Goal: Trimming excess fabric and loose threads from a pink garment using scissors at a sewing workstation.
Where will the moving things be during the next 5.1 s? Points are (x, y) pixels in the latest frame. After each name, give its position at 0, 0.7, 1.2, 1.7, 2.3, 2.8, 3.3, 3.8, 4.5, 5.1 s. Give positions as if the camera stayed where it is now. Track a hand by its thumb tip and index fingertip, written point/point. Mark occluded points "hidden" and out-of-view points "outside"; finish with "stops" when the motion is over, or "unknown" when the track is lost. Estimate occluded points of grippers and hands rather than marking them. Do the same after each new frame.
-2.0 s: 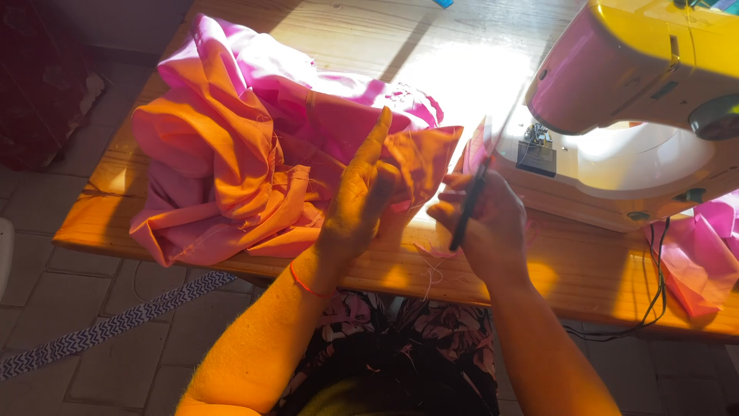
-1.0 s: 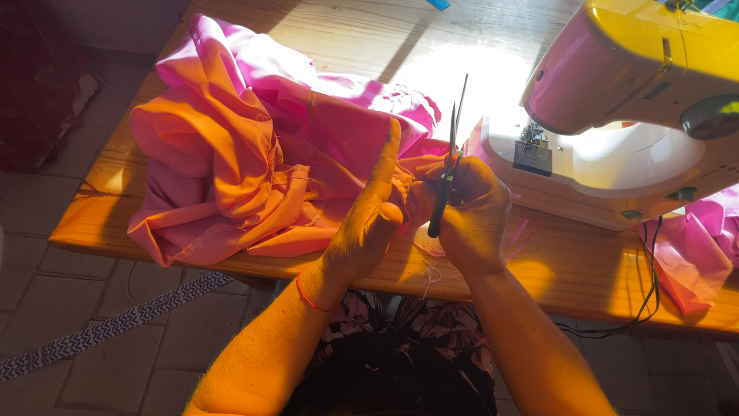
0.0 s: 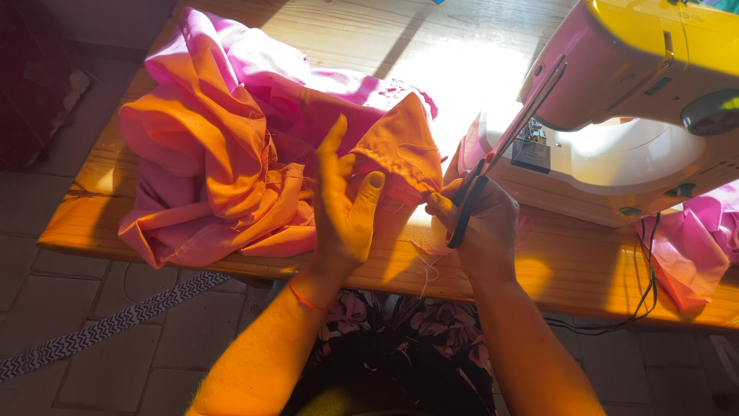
black-handled scissors: (487, 164) (513, 183) (444, 198) (466, 226) (478, 234) (471, 227) (469, 227) (465, 223) (506, 177) (513, 135)
left hand: (371, 190)/(339, 151) (358, 164)/(391, 116) (347, 159)/(378, 123) (308, 179)/(351, 112) (304, 178)/(353, 111) (310, 178)/(362, 115) (306, 174)/(360, 119) (314, 178)/(362, 123) (330, 171)/(382, 135) (415, 225)/(406, 221)
right hand: (428, 199)/(442, 191) (465, 205)/(477, 196) (410, 212)/(426, 198) (452, 264)/(492, 252) (481, 261)/(519, 261) (477, 253)/(515, 259) (476, 255)/(512, 259) (486, 253)/(509, 257) (430, 216)/(453, 188) (433, 184)/(451, 166)

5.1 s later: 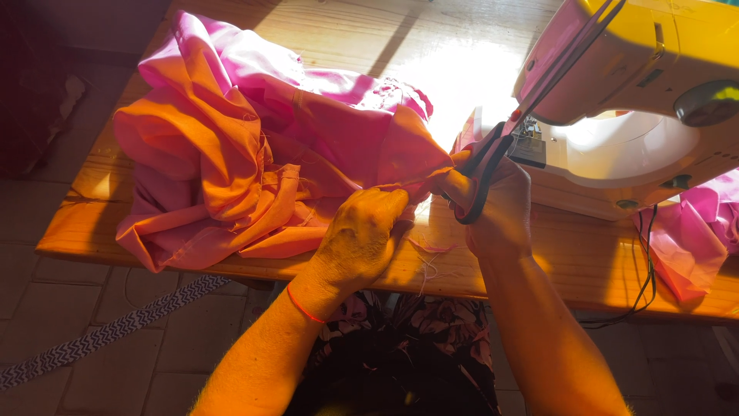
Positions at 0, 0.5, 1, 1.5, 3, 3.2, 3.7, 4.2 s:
black-handled scissors: (508, 129) (493, 133) (490, 177) (463, 190) (466, 169) (492, 211) (494, 254) (490, 253)
left hand: (412, 222)/(403, 219) (414, 215)/(415, 163) (410, 231)/(399, 142) (429, 252)/(425, 150) (413, 189)/(420, 198) (411, 191)/(428, 197) (415, 196)/(427, 194) (421, 199)/(434, 197)
right hand: (429, 181)/(447, 162) (432, 170)/(452, 152) (435, 206)/(452, 185) (417, 215)/(432, 195) (440, 202)/(459, 190) (466, 253)/(495, 247) (490, 295)/(518, 298) (486, 291)/(513, 293)

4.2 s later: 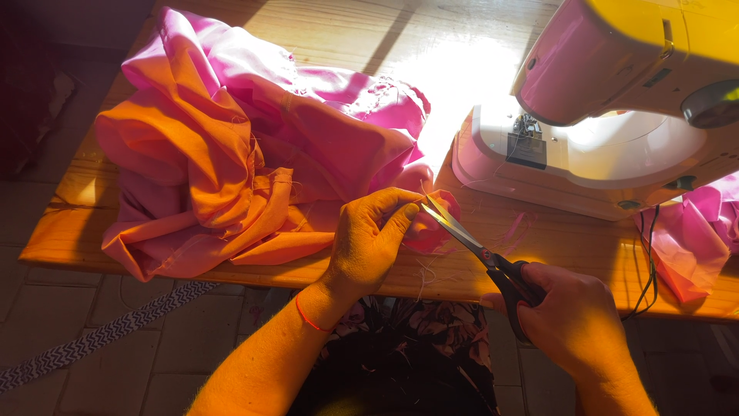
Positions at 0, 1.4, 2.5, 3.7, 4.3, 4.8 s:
pink garment: (255, 144) (253, 152) (241, 147) (266, 143) (272, 134) (275, 126)
black-handled scissors: (488, 258) (449, 234) (422, 8) (478, 155) (474, 142) (471, 140)
left hand: (418, 205)/(431, 203) (307, 121)/(300, 101) (261, 173)/(223, 170) (363, 190)/(360, 200) (346, 208)/(350, 188) (365, 223)/(358, 195)
right hand: (485, 297)/(512, 299) (430, 256)/(467, 254) (404, 64)/(440, 35) (423, 189)/(440, 182) (423, 186)/(439, 167) (427, 177)/(440, 156)

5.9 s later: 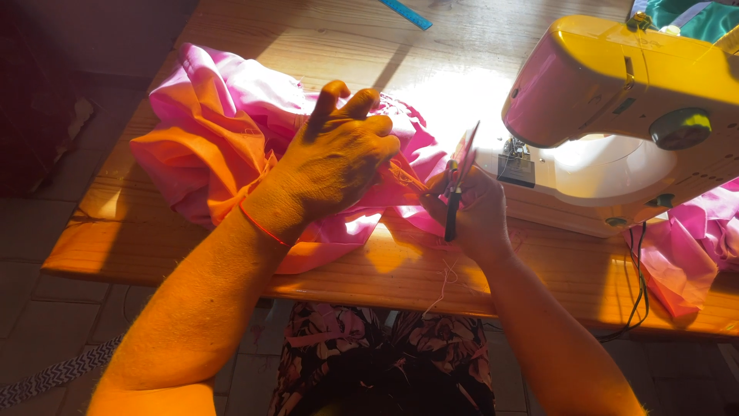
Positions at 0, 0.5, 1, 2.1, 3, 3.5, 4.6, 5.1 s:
pink garment: (281, 144) (280, 148) (277, 140) (284, 157) (301, 152) stops
black-handled scissors: (455, 185) (463, 169) (475, 174) (412, 218) (437, 163) (464, 272) (470, 272) (471, 267)
left hand: (374, 174)/(384, 159) (370, 165)/(392, 158) (370, 159)/(376, 166) (384, 143)/(402, 145) (370, 201)/(361, 166) (352, 218)/(381, 175) (386, 234)/(353, 159) (385, 237)/(352, 160)
right hand: (416, 199)/(429, 189) (409, 192)/(427, 177) (428, 195)/(434, 186) (347, 245)/(377, 228) (414, 209)/(418, 180) (445, 311)/(463, 270) (470, 301)/(500, 297) (476, 293)/(512, 301)

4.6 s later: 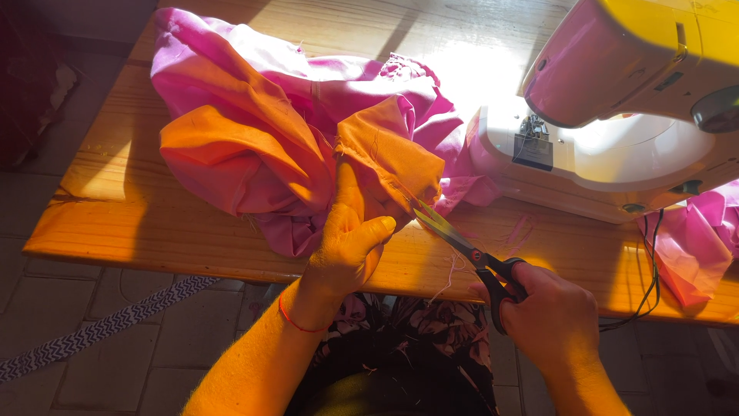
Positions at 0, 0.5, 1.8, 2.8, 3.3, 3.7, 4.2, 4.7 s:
black-handled scissors: (477, 257) (478, 251) (482, 250) (475, 245) (461, 199) (471, 211) (473, 223) (475, 226)
left hand: (393, 219)/(358, 136) (393, 222)/(358, 137) (419, 210)/(408, 217) (419, 206)/(425, 208) (426, 152)/(428, 145) (433, 166)/(434, 155) (425, 172)/(430, 164) (433, 180)/(437, 172)
right hand: (476, 287)/(506, 282) (482, 279)/(519, 287) (480, 278)/(508, 274) (474, 276)/(506, 275) (465, 241)/(483, 240) (482, 248)/(498, 251) (481, 261)/(503, 265) (492, 262)/(513, 269)

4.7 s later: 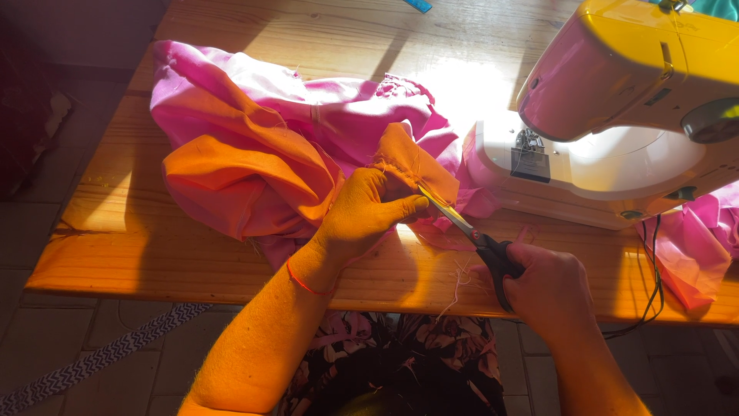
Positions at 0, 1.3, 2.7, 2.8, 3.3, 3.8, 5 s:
left hand: (436, 198)/(439, 190) (426, 187)/(433, 185) (437, 199)/(440, 186) (437, 195)/(443, 183) (431, 188)/(440, 195) (433, 192)/(444, 186) (438, 197)/(441, 162)
right hand: (497, 275)/(519, 281) (497, 278)/(516, 284) (491, 272)/(510, 278) (491, 273)/(508, 280) (488, 273)/(519, 285) (493, 271)/(522, 283) (482, 266)/(505, 271)

